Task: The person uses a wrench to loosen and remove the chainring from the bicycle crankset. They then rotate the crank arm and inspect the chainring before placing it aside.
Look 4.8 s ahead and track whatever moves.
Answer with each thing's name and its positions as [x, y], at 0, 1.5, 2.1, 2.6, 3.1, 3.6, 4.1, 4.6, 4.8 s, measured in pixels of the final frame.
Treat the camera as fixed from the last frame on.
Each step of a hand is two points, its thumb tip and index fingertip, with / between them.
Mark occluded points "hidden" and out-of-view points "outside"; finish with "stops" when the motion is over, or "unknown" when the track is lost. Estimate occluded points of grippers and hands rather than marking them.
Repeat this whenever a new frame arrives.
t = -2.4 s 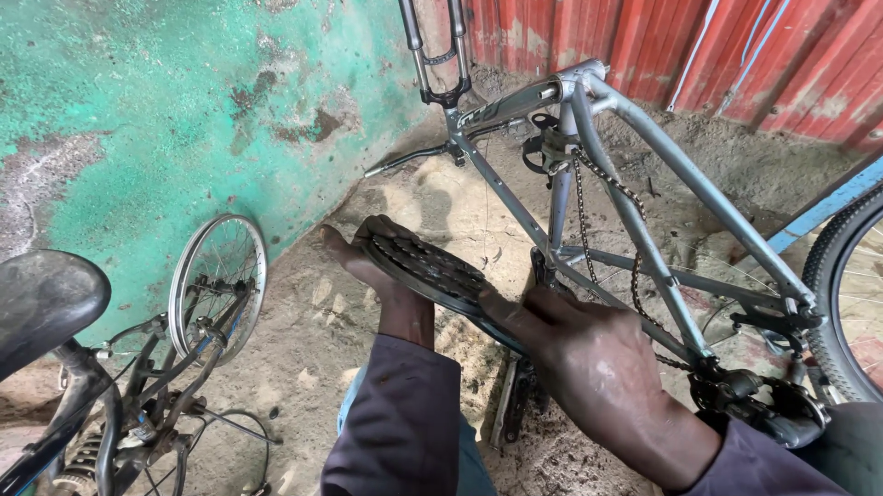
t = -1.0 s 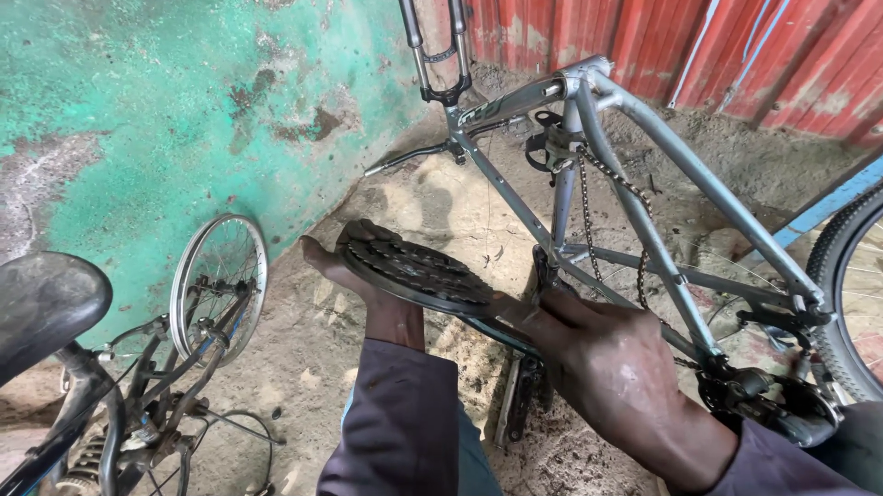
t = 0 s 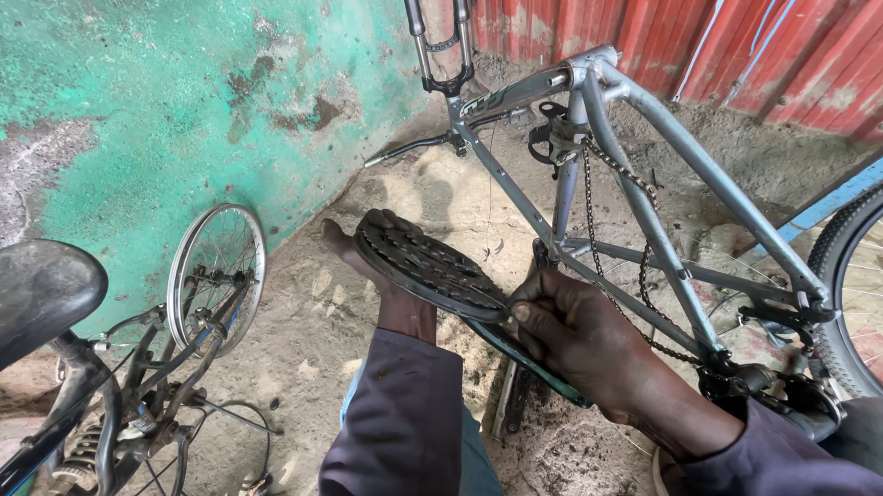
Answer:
black crankset with chainrings: [430, 269] [430, 268] [413, 271] [421, 273] [423, 275] [427, 279] [421, 278] [431, 284] [448, 290]
thin metal spoke tool: hidden hidden [514, 306] [512, 298] [511, 292] [505, 283] [499, 275] [493, 267] [484, 276]
left hand: [322, 239]/[374, 239] [312, 226]/[381, 232] [297, 238]/[345, 246] [317, 237]/[370, 243] [287, 250]/[369, 241] [292, 264]/[380, 237] [284, 267]/[371, 239] [295, 253]/[389, 237] [313, 260]/[407, 244]
right hand: [516, 318]/[516, 329] [542, 327]/[507, 287] [546, 318]/[515, 298] [544, 321]/[506, 291] [560, 313]/[563, 325] [512, 340]/[500, 334] [517, 323]/[500, 326] [503, 333]/[525, 326] [478, 370]/[488, 308]

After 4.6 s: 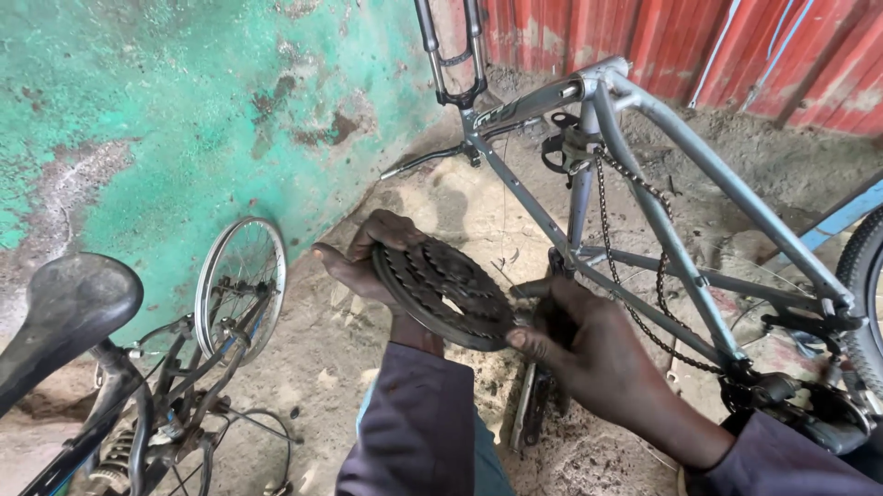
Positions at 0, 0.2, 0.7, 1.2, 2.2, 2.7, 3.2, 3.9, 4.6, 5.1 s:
black crankset with chainrings: [444, 293] [460, 299] [477, 304] [473, 307] [545, 283] [567, 255] [531, 242] [523, 255] [501, 245] [507, 244]
thin metal spoke tool: [505, 277] [496, 286] hidden hidden hidden hidden hidden [629, 227] [647, 226] [617, 236]
left hand: [315, 262]/[404, 248] [331, 270]/[421, 254] [353, 279]/[446, 266] [335, 279]/[435, 264] [453, 221]/[478, 242] [517, 236]/[523, 238] [456, 225]/[484, 225] [451, 219]/[479, 233] [427, 218]/[453, 221] [433, 218]/[457, 222]
right hand: [515, 342]/[537, 336] [489, 379]/[500, 318] [511, 357]/[520, 318] [508, 380]/[515, 321] [597, 287]/[574, 302] [634, 254]/[613, 260] [671, 218]/[660, 257] [630, 228]/[631, 227] [658, 238]/[659, 236] [624, 240]/[623, 241]

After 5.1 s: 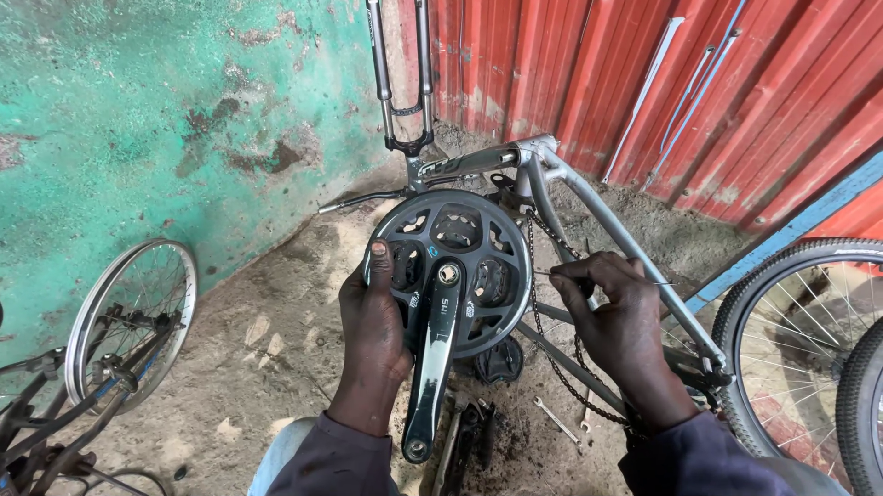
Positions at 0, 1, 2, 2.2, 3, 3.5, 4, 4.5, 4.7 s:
black crankset with chainrings: [448, 276] [432, 306] [425, 357] [429, 367] [437, 381] [427, 372] stops
thin metal spoke tool: [549, 274] hidden [644, 310] [640, 310] [548, 323] [568, 298] [605, 300] [608, 306] [600, 315]
left hand: [376, 245]/[401, 250] [335, 264]/[388, 280] [363, 256]/[404, 303] [407, 260]/[422, 305] [469, 268]/[454, 316] [467, 274]/[451, 312] [431, 264]/[432, 303] [441, 267]/[438, 311] [442, 268]/[430, 317]
right hand: [555, 278]/[554, 279] [499, 338]/[508, 311] [492, 345]/[492, 332] [489, 349]/[489, 328] [495, 348]/[502, 346] [528, 322]/[525, 317] [488, 340]/[484, 332] [487, 345]/[489, 337] [489, 360]/[494, 349]

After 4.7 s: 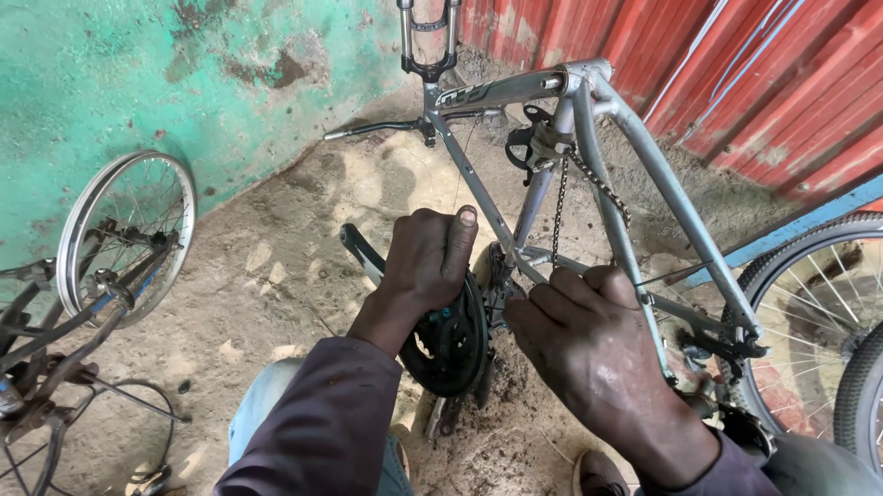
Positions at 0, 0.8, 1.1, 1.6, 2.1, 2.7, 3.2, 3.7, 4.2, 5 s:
black crankset with chainrings: [441, 328] [442, 285] [448, 290] [457, 288] [457, 297] [463, 296] [466, 295] [474, 309] [463, 319] [477, 286]
left hand: [469, 213]/[450, 267] [361, 215]/[402, 248] [386, 220]/[409, 257] [406, 229]/[415, 256] [410, 239]/[418, 265] [418, 243]/[419, 267] [431, 249]/[424, 274] [467, 230]/[452, 258] [441, 235]/[442, 272] [403, 194]/[473, 202]
right hand: [515, 319]/[521, 308] [509, 349]/[500, 327] [502, 341]/[497, 319] [500, 328]/[510, 322] [511, 349]/[505, 331] [512, 347]/[507, 333] [508, 351]/[501, 336] [514, 324]/[523, 309] [495, 350]/[490, 296] [485, 334]/[513, 286]

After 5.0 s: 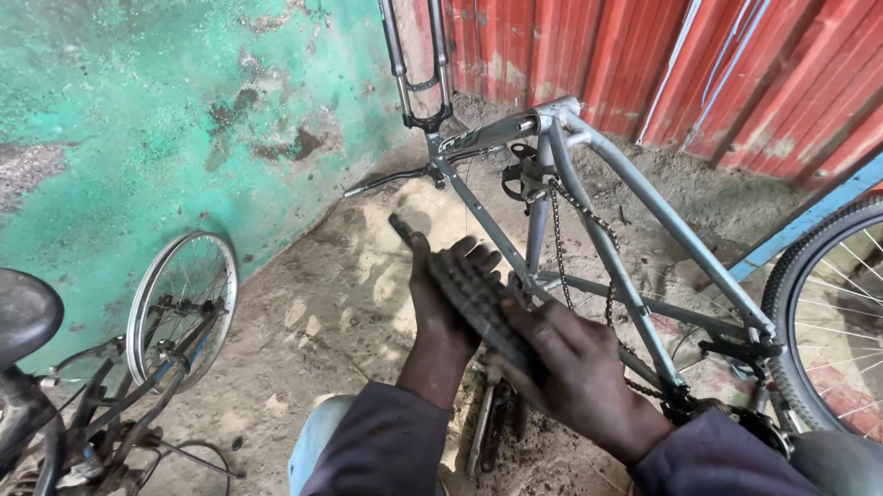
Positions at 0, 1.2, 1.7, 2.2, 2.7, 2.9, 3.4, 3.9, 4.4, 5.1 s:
black crankset with chainrings: [483, 314] [440, 320] [444, 328] [431, 310] [435, 324] [435, 330] [433, 328] [433, 334] [433, 343] [440, 345]
thin metal spoke tool: hidden hidden [611, 301] hidden hidden hidden hidden hidden [613, 312] [632, 287]
left hand: [409, 239]/[474, 238] [440, 224]/[430, 281] [455, 225]/[427, 266] [429, 208]/[413, 249] [447, 221]/[416, 264] [457, 228]/[426, 277] [460, 228]/[426, 277] [468, 237]/[436, 284] [461, 236]/[437, 289] [500, 260]/[466, 300]
right hand: [492, 357]/[512, 310] [535, 305]/[529, 303] [526, 326]/[522, 324] [510, 346]/[510, 346] [525, 319]/[519, 319] [517, 321]/[514, 321] [514, 334]/[518, 344] [513, 344]/[516, 349] [523, 358]/[526, 354] [540, 309]/[545, 313]

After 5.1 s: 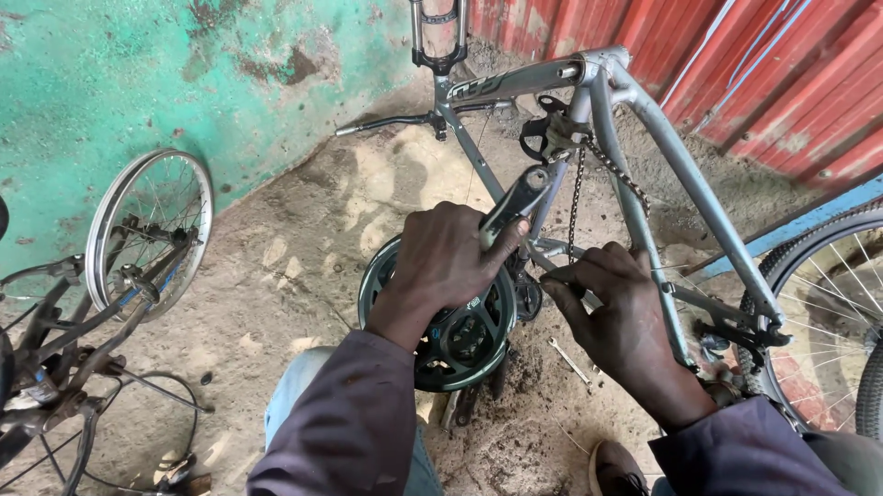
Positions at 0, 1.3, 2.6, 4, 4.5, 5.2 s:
black crankset with chainrings: [439, 311] [454, 291] [440, 285] [454, 317] [554, 286] [615, 237]
left hand: [517, 226]/[471, 266] [472, 182]/[453, 242] [357, 151]/[399, 207] [382, 156]/[427, 208] [460, 162]/[550, 177] [556, 222]/[582, 195]
right hand: [551, 284]/[554, 288] [619, 244]/[612, 246] [517, 303]/[495, 299] [562, 343]/[549, 361] [663, 284]/[632, 286] outside

